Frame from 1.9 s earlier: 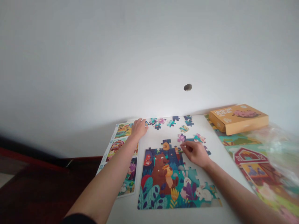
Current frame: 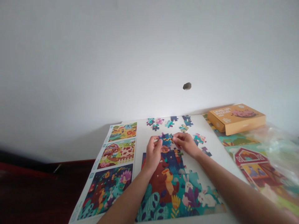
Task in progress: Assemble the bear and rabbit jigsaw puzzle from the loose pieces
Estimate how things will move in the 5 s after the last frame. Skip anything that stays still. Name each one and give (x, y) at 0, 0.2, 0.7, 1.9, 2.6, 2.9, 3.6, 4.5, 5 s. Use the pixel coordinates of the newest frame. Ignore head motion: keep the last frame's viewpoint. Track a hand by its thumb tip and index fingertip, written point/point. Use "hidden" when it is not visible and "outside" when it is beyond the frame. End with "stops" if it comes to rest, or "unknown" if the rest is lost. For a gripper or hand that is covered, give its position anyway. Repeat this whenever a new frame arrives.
dark teal puzzle piece with yellow streak: (169, 139) (171, 138) (175, 142) (170, 145) (169, 145) (169, 145) (174, 144) (176, 142) (184, 145)
blue puzzle piece with purple tab: (164, 139) (157, 135) (159, 135) (161, 136) (161, 136) (161, 136) (164, 138) (166, 140) (166, 140)
left hand: (163, 139)/(161, 139) (155, 136)/(153, 137) (156, 136)/(154, 137) (157, 136)/(156, 138) (158, 136)/(156, 138) (158, 136)/(156, 138) (161, 138)/(160, 139) (162, 140)/(162, 141) (163, 140)/(162, 141)
right hand: (173, 138)/(173, 141) (173, 140)/(175, 143) (177, 138)/(173, 138) (176, 144)/(171, 143) (175, 145)/(171, 143) (174, 145)/(171, 143) (181, 136)/(176, 136) (176, 142)/(175, 139) (184, 144)/(181, 143)

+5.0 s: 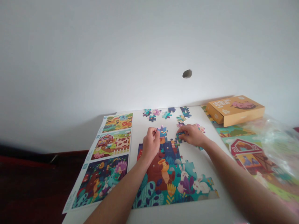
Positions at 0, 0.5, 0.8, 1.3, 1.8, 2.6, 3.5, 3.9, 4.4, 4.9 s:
dark teal puzzle piece with yellow streak: (180, 137) (185, 140) (183, 142) (182, 142) (182, 143) (178, 143) (183, 142) stops
blue puzzle piece with purple tab: (163, 132) (163, 131) (163, 132) (163, 132) (164, 132) (163, 132) (170, 134) (172, 135) (181, 125) (182, 126)
left hand: (159, 131)/(158, 133) (159, 131)/(158, 132) (159, 131)/(158, 133) (160, 132)/(159, 134) (160, 132)/(159, 134) (160, 132)/(159, 133) (166, 135)/(165, 134) (167, 136)/(166, 136) (163, 136)/(167, 135) (159, 137)/(165, 135)
right hand: (181, 136)/(178, 134) (184, 134)/(184, 137) (183, 135)/(183, 138) (182, 136)/(182, 137) (183, 138)/(181, 139) (183, 140)/(181, 139) (173, 134)/(176, 138) (181, 133)/(181, 133) (183, 126)/(184, 127) (185, 126)/(186, 128)

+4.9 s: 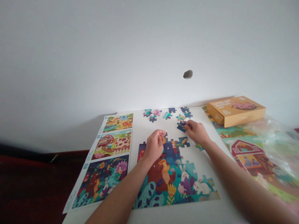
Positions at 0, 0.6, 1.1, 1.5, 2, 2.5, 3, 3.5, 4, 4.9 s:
blue puzzle piece with purple tab: (182, 126) (193, 146) (197, 155) stops
navy puzzle piece with teal corner: hidden (194, 131) (194, 131) (196, 132) (193, 130) (191, 129) (185, 128) (175, 129) (171, 134) (175, 127)
left hand: (160, 137)/(166, 135) (161, 140)/(169, 140) (162, 140)/(169, 141) (161, 139)/(168, 140) (157, 139)/(165, 136) (157, 139)/(164, 135) (157, 139)/(164, 135) (157, 139)/(164, 136) (157, 140)/(166, 137) (157, 142)/(168, 137)
right hand: (186, 126)/(187, 129) (195, 144)/(200, 144) (198, 156)/(203, 155) (196, 137)/(201, 134) (190, 134)/(190, 130) (189, 132)/(190, 127) (188, 131)/(184, 126) (178, 133)/(176, 130) (175, 138)/(174, 136) (185, 122)/(184, 123)

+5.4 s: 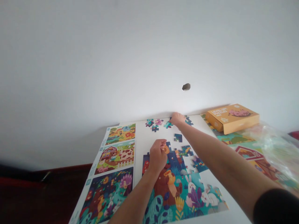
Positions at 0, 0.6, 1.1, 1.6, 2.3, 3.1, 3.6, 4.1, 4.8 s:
plain navy puzzle piece: (171, 118) (170, 130) (175, 137) (173, 143) (174, 139) (174, 141) (175, 144) (154, 135) (149, 136)
left hand: (161, 151)/(167, 143) (161, 150)/(166, 142) (160, 151)/(166, 141) (161, 148)/(167, 142) (165, 147)/(168, 140) (167, 148)/(170, 141) (171, 146)/(171, 145) (155, 138)/(149, 134) (148, 138)/(145, 135)
right hand: (169, 122)/(175, 116) (170, 134)/(173, 127) (176, 136)/(177, 137) (174, 141)/(172, 142) (177, 137)/(176, 136) (178, 140)/(179, 143) (177, 139)/(172, 137) (175, 142)/(171, 142) (175, 142)/(172, 143)

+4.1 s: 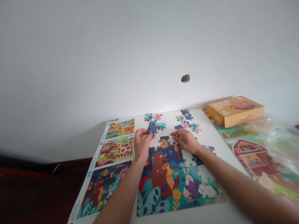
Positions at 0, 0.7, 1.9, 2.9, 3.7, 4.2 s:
plain navy puzzle piece: (152, 129) (147, 130) (173, 129) stops
pink flower puzzle piece: (158, 116) (158, 116) (158, 116) (158, 116) (165, 114) (165, 114)
dark puzzle piece with teal leaves: (152, 123) (152, 123) (152, 123) (152, 123) (157, 122) (160, 122)
left hand: (153, 133)/(147, 129) (146, 132)/(143, 130) (167, 145)/(171, 142) stops
right hand: (174, 136)/(170, 136) (174, 137)/(171, 138) (178, 133)/(177, 129) (158, 118)/(162, 115) (154, 123)/(150, 117) (167, 119)/(161, 119)

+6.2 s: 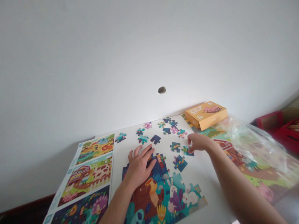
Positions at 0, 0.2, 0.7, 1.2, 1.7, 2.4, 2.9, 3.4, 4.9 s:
plain navy puzzle piece: (156, 139) (156, 139) (155, 139) (162, 143) (160, 146) (161, 144) (161, 144) (161, 144) hidden
pink and purple puzzle piece: (175, 129) (175, 129) (175, 129) (175, 129) (175, 129) (175, 129) (175, 129) (175, 129) (167, 137)
right hand: (191, 153)/(189, 145) (191, 146)/(188, 142) (161, 151)/(156, 143) (166, 146)/(161, 143) (166, 145)/(157, 145) (180, 134)/(185, 127) (190, 125)/(188, 125) (179, 132)/(180, 128) (168, 135)/(167, 134)

